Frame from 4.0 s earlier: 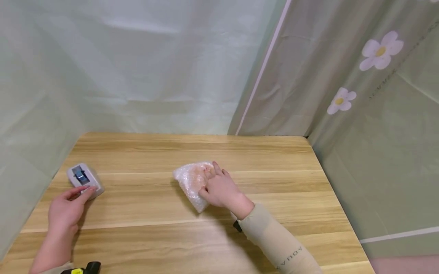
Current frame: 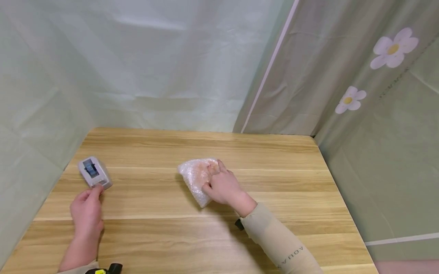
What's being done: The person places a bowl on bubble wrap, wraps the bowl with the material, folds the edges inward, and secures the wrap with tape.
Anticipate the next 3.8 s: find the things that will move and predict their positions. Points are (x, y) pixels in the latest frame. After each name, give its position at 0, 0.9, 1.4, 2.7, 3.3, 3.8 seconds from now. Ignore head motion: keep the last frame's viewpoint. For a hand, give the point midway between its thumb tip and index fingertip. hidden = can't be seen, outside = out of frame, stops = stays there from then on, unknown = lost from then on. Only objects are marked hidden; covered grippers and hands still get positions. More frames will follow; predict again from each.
piece of clear tape: (98, 185) (99, 189) (100, 191) (160, 188) (201, 170) (205, 173)
left hand: (92, 192) (95, 197) (93, 198) (154, 194) (193, 175) (196, 178)

